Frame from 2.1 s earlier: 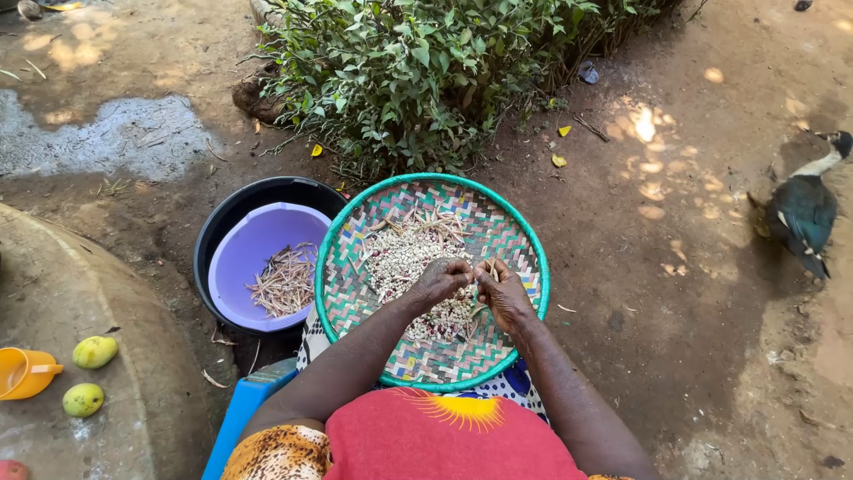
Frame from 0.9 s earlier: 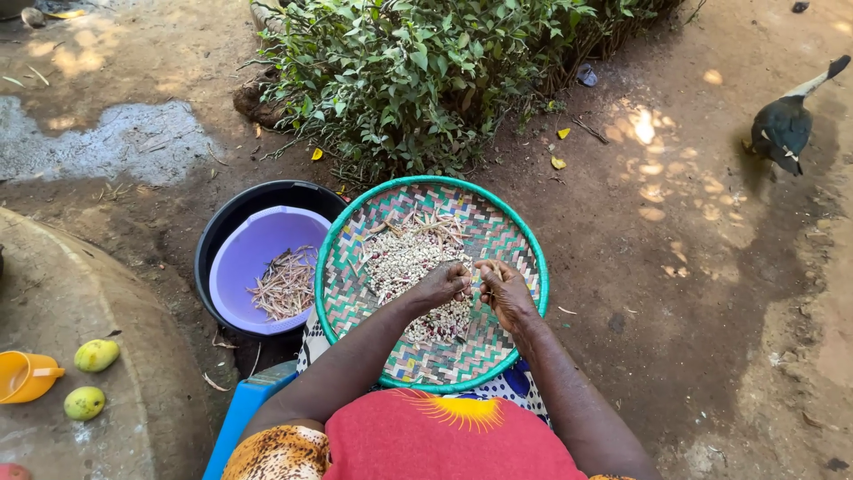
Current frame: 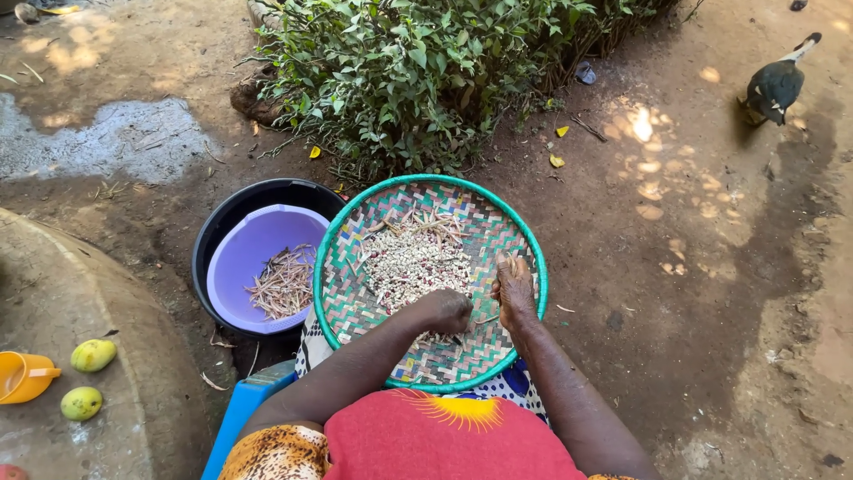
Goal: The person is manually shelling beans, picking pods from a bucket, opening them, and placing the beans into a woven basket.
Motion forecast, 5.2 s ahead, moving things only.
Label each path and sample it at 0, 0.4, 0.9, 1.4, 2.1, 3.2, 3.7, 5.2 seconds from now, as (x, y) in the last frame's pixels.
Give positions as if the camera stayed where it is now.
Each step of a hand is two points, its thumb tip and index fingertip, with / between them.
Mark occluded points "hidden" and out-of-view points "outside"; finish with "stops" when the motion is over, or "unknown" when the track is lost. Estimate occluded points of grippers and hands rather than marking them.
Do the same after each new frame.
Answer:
bunch of empty bean pod husks: (507, 268) (495, 271) (485, 277) (475, 280) (472, 283) (465, 267) (452, 280) (473, 265)
left hand: (466, 322)/(462, 323) (455, 288)/(456, 282) (446, 275)/(446, 276) (418, 276)/(418, 279) (440, 285)/(449, 288) (436, 256)/(432, 263) (423, 248)/(420, 256) (439, 245)/(444, 252)
right hand: (500, 260)/(510, 258) (480, 265)/(482, 272) (475, 274)/(473, 277) (465, 283)/(463, 285) (465, 283)/(461, 286) (463, 273)/(462, 273) (449, 288)/(450, 287) (470, 253)/(463, 249)

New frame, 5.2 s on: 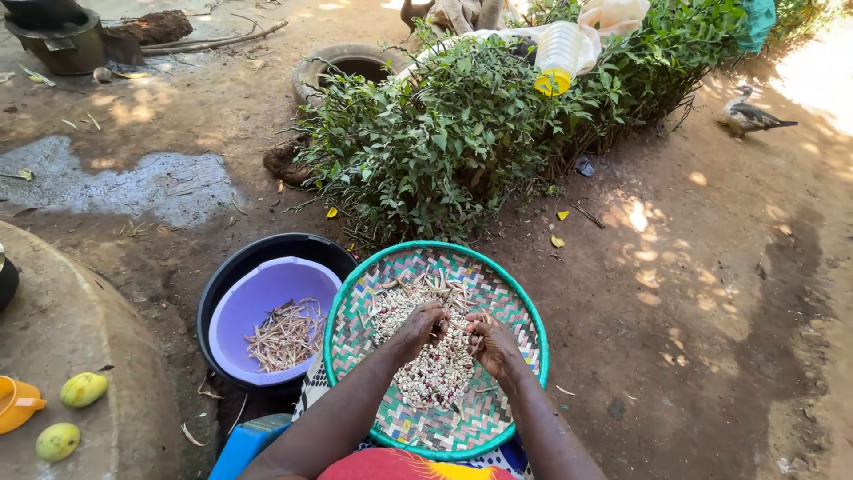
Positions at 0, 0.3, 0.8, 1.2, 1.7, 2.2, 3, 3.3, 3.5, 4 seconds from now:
bunch of empty bean pod husks: (477, 333) (468, 331) (478, 328) (473, 331) (487, 289) hidden hidden hidden hidden hidden
left hand: (446, 310)/(450, 317) (458, 319)/(461, 323) (457, 332)/(461, 331) (459, 333)/(462, 332) (468, 343)/(467, 342) (439, 328)/(443, 327) (448, 311)/(451, 314) (456, 336)/(460, 336) (453, 339)/(458, 339) (454, 341)/(454, 343)
right hand: (475, 321)/(468, 317) (459, 315)/(456, 319) (468, 312)/(474, 321) (460, 318)/(463, 325) (487, 275)/(495, 284) (341, 281)/(362, 242) (460, 322)/(455, 325) (465, 317)/(460, 322) (462, 319)/(456, 324) (460, 322)/(454, 326)

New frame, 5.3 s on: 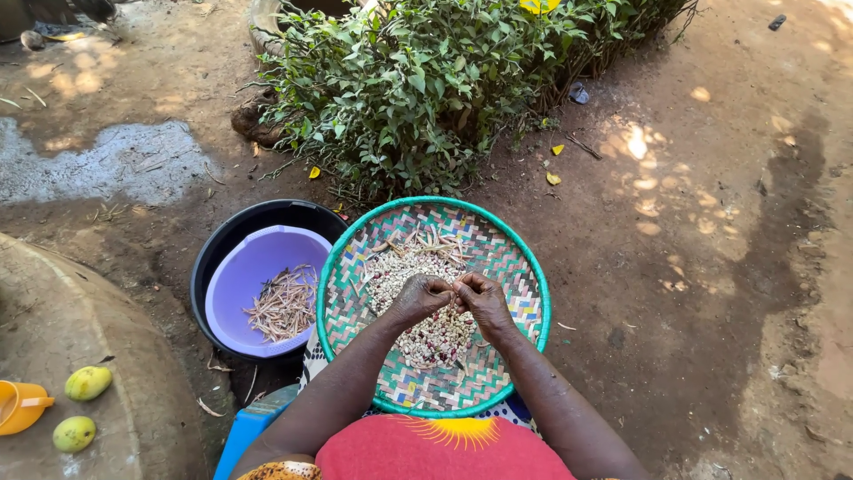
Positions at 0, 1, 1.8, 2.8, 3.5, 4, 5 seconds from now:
left hand: (452, 299)/(455, 299) (441, 279)/(440, 282) (453, 288)/(455, 287) (447, 282)/(449, 291) (455, 293)/(458, 294) (459, 292)/(465, 282) (445, 280)/(452, 283)
right hand: (454, 281)/(454, 289) (453, 282)/(450, 283) (460, 278)/(460, 286) (446, 286)/(446, 285) (463, 274)/(460, 280) (461, 275)/(466, 282) (477, 267)/(474, 271)

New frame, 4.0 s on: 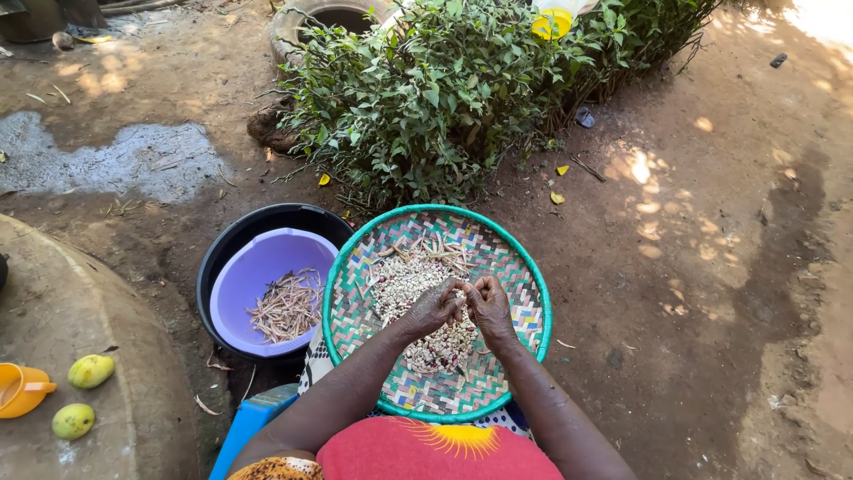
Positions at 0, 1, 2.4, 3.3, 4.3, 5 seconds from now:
left hand: (464, 299)/(470, 289) (451, 286)/(457, 290) (437, 296)/(432, 297) (445, 302)/(449, 308) (432, 368)/(426, 363) (441, 325)/(443, 330)
right hand: (467, 282)/(471, 289) (483, 275)/(480, 279) (466, 309)/(466, 307) (478, 284)/(477, 291) (480, 305)/(482, 304) (495, 274)/(490, 294)

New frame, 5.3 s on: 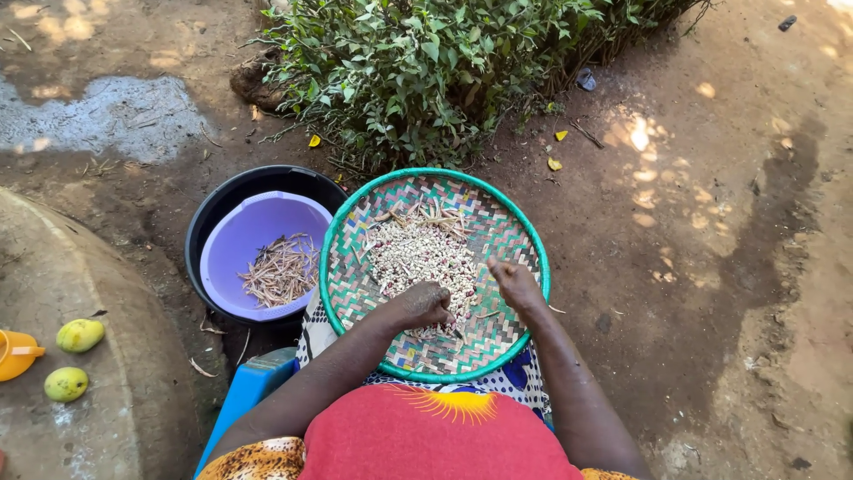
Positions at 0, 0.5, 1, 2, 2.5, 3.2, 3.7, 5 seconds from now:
left hand: (450, 323)/(443, 314) (450, 310)/(447, 305) (451, 273)/(450, 276) (443, 257)/(446, 269) (433, 313)/(433, 315) (431, 329)/(429, 323) (426, 309)/(431, 309) (419, 273)/(423, 271)
right hand: (486, 256)/(494, 286) (478, 314)/(484, 309) (479, 308)/(484, 309) (458, 308)/(468, 300) (467, 307)/(469, 302) (468, 292)/(467, 303) (455, 333)/(456, 327) (431, 320)/(431, 313)

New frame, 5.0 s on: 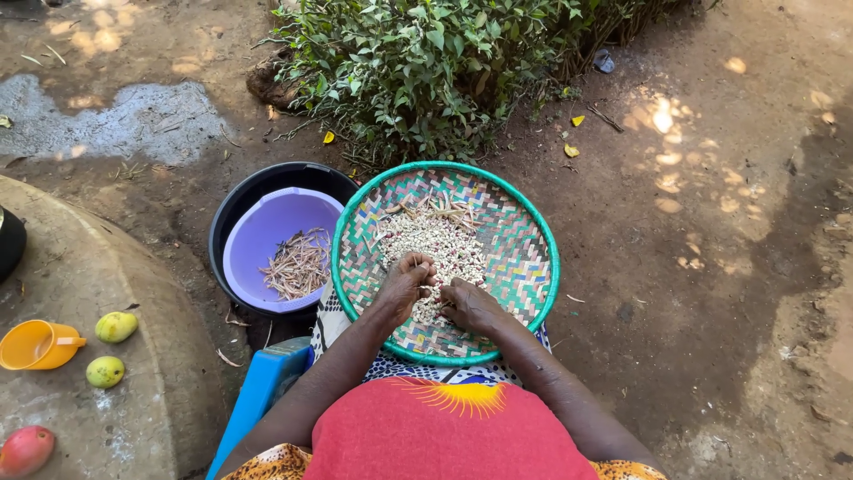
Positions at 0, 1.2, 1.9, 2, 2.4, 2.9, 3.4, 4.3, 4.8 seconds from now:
bunch of dark pod scraps: (421, 272) (405, 266) (404, 269) (405, 267) (407, 268) (404, 269) hidden hidden hidden
left hand: (427, 264)/(431, 262) (399, 243)/(415, 259) (398, 246)/(414, 259) (399, 247)/(414, 260) (400, 246)/(418, 260) (394, 243)/(417, 261) (439, 302)/(427, 289) (423, 291)/(423, 297) (427, 286)/(427, 285)
right hand: (440, 310)/(440, 304) (475, 319)/(469, 317) (483, 311)/(491, 298) (481, 307)/(488, 298) (489, 298)/(495, 295) (487, 303)/(479, 297) (491, 300)/(488, 289) (474, 291)/(475, 288) (459, 299)/(455, 296)

